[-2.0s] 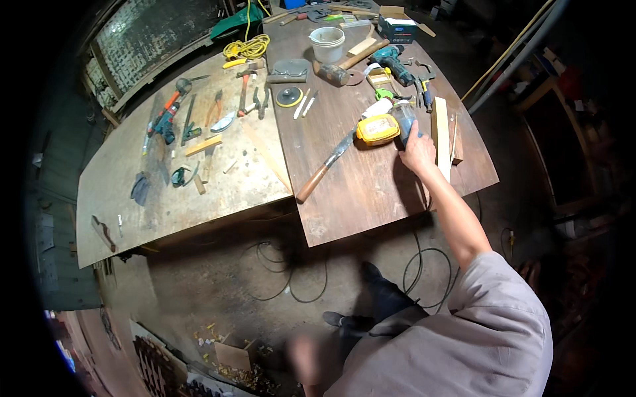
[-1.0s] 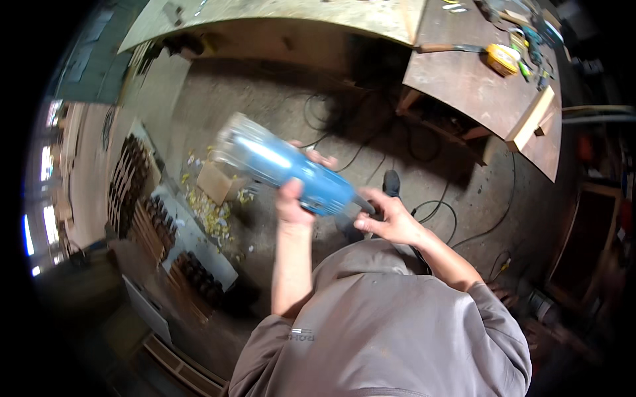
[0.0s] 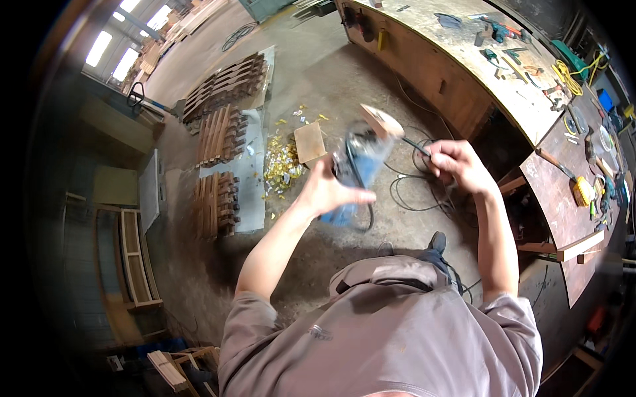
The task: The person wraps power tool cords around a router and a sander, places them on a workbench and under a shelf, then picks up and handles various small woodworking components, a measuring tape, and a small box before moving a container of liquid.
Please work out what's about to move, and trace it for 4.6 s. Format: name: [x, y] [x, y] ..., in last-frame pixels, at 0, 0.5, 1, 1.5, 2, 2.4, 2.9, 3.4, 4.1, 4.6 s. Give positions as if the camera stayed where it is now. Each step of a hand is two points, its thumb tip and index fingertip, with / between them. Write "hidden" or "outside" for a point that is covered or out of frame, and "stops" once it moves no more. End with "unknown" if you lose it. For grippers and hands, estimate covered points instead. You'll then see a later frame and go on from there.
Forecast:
blue corded trim router: [358, 171] [351, 159] [362, 154] [342, 158] [355, 155] [327, 127] [362, 197] [377, 182] [379, 170] [382, 173]
left hand: [374, 196]/[364, 156] [349, 173]/[363, 159] [369, 186]/[369, 150] [345, 162]/[356, 156] [362, 185]/[364, 155] [320, 107]/[331, 108] [361, 218]/[371, 189] [375, 213]/[386, 176] [388, 168]/[388, 155] [388, 168]/[393, 157]
right hand: [428, 160]/[422, 163] [432, 193]/[436, 185] [430, 150]/[422, 156] [412, 198]/[418, 189] [400, 150]/[393, 153] [381, 191]/[381, 187] [413, 167]/[414, 155] [401, 175]/[401, 181] [422, 197]/[421, 194] [432, 193]/[432, 196]

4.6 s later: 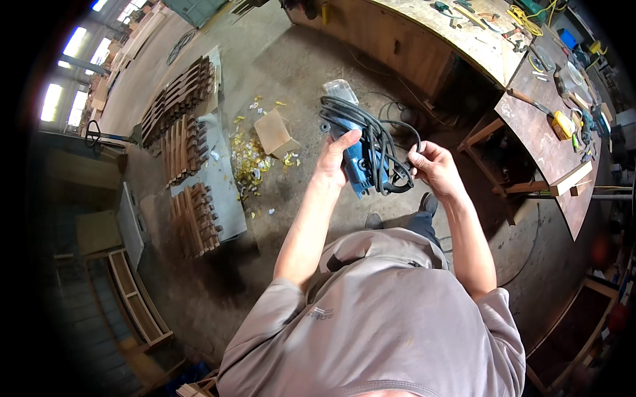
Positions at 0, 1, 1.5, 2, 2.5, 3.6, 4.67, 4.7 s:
blue corded trim router: [353, 141] [366, 148] [377, 143] [383, 150] [396, 168] [368, 55] [391, 31] [392, 31]
left hand: [359, 133]/[361, 122] [346, 132]/[364, 130] [351, 131]/[368, 124] [362, 136]/[382, 128] [379, 154]/[398, 150] [271, 170]/[275, 173] [284, 138]/[286, 142] [284, 137]/[286, 141]
right hand: [412, 151]/[413, 154] [400, 180]/[407, 146] [392, 172]/[416, 136] [406, 163]/[417, 138] [404, 159]/[407, 158] [365, 43]/[368, 44] [401, 20]/[406, 24] [403, 19]/[409, 23]

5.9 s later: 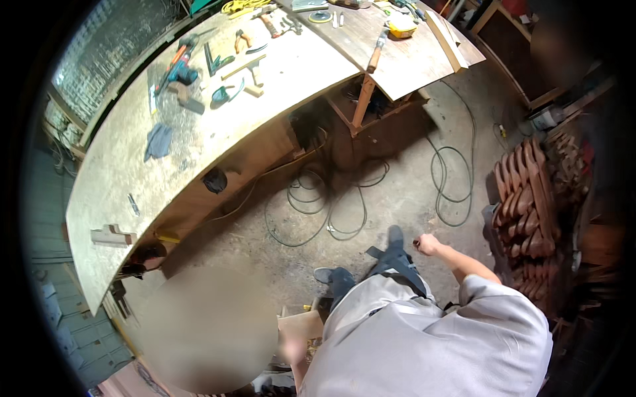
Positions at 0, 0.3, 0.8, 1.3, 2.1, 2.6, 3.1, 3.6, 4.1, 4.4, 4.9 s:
green combination square: [212, 61] [212, 61] [212, 61] [216, 65] [189, 117] [197, 105] [223, 77] [195, 114] [205, 99] [247, 59] [304, 41]
dark green-handled pliers: [291, 25] [291, 25] [291, 25] [291, 25] [299, 25] [297, 29] [253, 31] [250, 38] [258, 29] [301, 29] [313, 50]
orange-handled pliers: [242, 41] [242, 41] [242, 41] [242, 41] [242, 41] [242, 41] [242, 41] [246, 41] [247, 32] [291, 29] [316, 53]
left hand: [297, 336]/[295, 334] [318, 283]/[315, 280] [310, 199]/[304, 195] [220, 71]/[209, 73] [202, 121]/[192, 118] [210, 111]/[204, 110] [236, 82]/[234, 78] [215, 126]/[211, 123] [217, 111]/[212, 108] [252, 67]/[255, 72] [304, 57]/[310, 60]
right hand: [415, 248]/[417, 247] [442, 246]/[442, 248] [446, 206]/[444, 204] [400, 152]/[400, 150] [304, 29]/[310, 25] [311, 29]/[315, 27] [263, 28]/[262, 25] [242, 50]/[254, 33] [253, 33]/[253, 32] [298, 43]/[290, 37] [326, 49]/[325, 40]

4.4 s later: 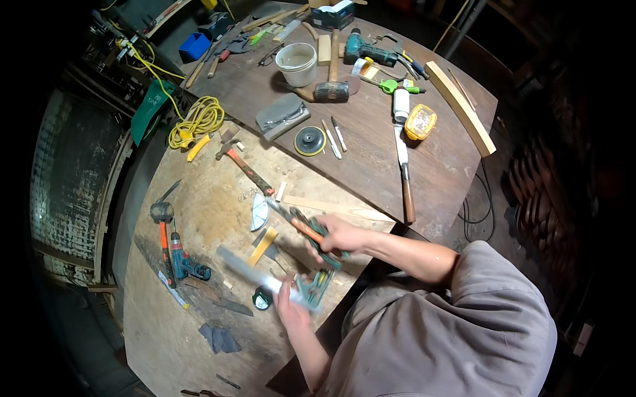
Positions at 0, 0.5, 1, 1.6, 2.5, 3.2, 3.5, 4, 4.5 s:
green combination square: [276, 285] [334, 252] [289, 361] [277, 380] [171, 274] [157, 272] stops
dark green-handled pliers: [316, 230] [360, 281] [317, 365] [302, 382] [170, 288] [160, 284] hidden hidden hidden
orange-handled pliers: [298, 224] [358, 270] [313, 361] [300, 379] [168, 282] [160, 280] hidden hidden hidden
teal cordless drill with red collar: [185, 263] [185, 263] [185, 263] [187, 247] [211, 203] stops
yellow plastic box: [419, 122] [419, 122] [419, 122] [419, 122] [419, 122] [419, 122] [419, 122] [419, 122] [445, 119]
left hand: [285, 285]/[285, 275] [338, 259]/[342, 252] [306, 360]/[300, 351] [301, 377]/[297, 370] [169, 288]/[174, 284] [185, 295]/[172, 290] [327, 297]/[314, 288] [421, 163]/[405, 141] [453, 127]/[427, 106]
right hand: [323, 250]/[305, 238] [377, 284]/[369, 267] [273, 269]/[265, 259] [202, 253]/[202, 239] [269, 256]/[260, 251] [414, 294]/[413, 287] [455, 307]/[456, 300] [492, 291]/[494, 284] [520, 196]/[518, 184]

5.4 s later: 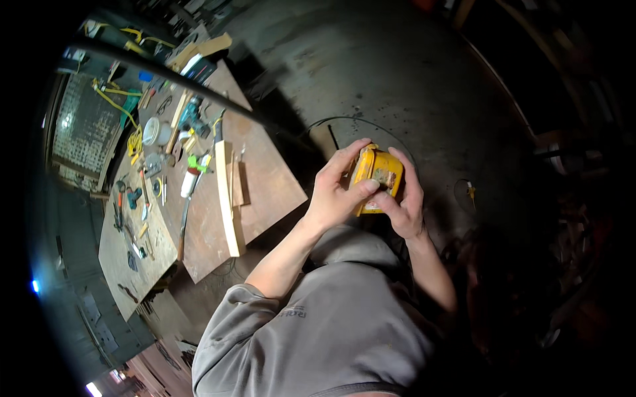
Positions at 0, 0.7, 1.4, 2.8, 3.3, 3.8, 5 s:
yellow plastic box: [376, 181] [419, 37] outside outside hidden hidden hidden
left hand: [377, 184]/[367, 142] [419, 56]/[413, 18] outside [363, 10]/[350, 13] [316, 57]/[316, 71] [202, 77]/[204, 97] [225, 76]/[219, 92]
right hand: [380, 193]/[394, 150] [430, 42]/[424, 41] outside/[395, 2] outside outside outside [199, 69]/[200, 71]

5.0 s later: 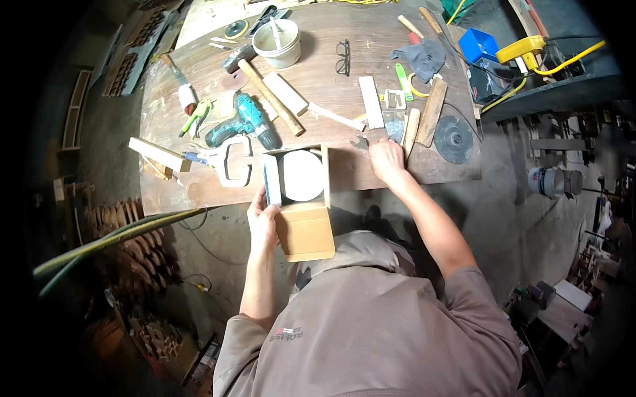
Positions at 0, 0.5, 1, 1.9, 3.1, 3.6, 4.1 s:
open cardboard box of white discs: [299, 186] [306, 172] [329, 161] [329, 161] [326, 167] [392, 150] [391, 154]
flat metal wrench: [366, 143] [394, 147] [435, 146] hidden hidden hidden hidden
putty knife with wooden handle: [395, 129] [395, 129] [395, 129] [395, 129] [424, 131] [434, 105] hidden
left hand: [276, 207]/[271, 182] [275, 196]/[274, 170] [295, 177]/[296, 156] [306, 172]/[303, 163] [312, 177]/[303, 165] [378, 160]/[360, 143] [307, 207]/[306, 201]
right hand: [376, 148]/[377, 146] [397, 137]/[390, 140] [434, 151]/[432, 142] [492, 24]/[489, 21] [419, 143]/[430, 145] [429, 117]/[436, 120] [348, 69]/[362, 73]

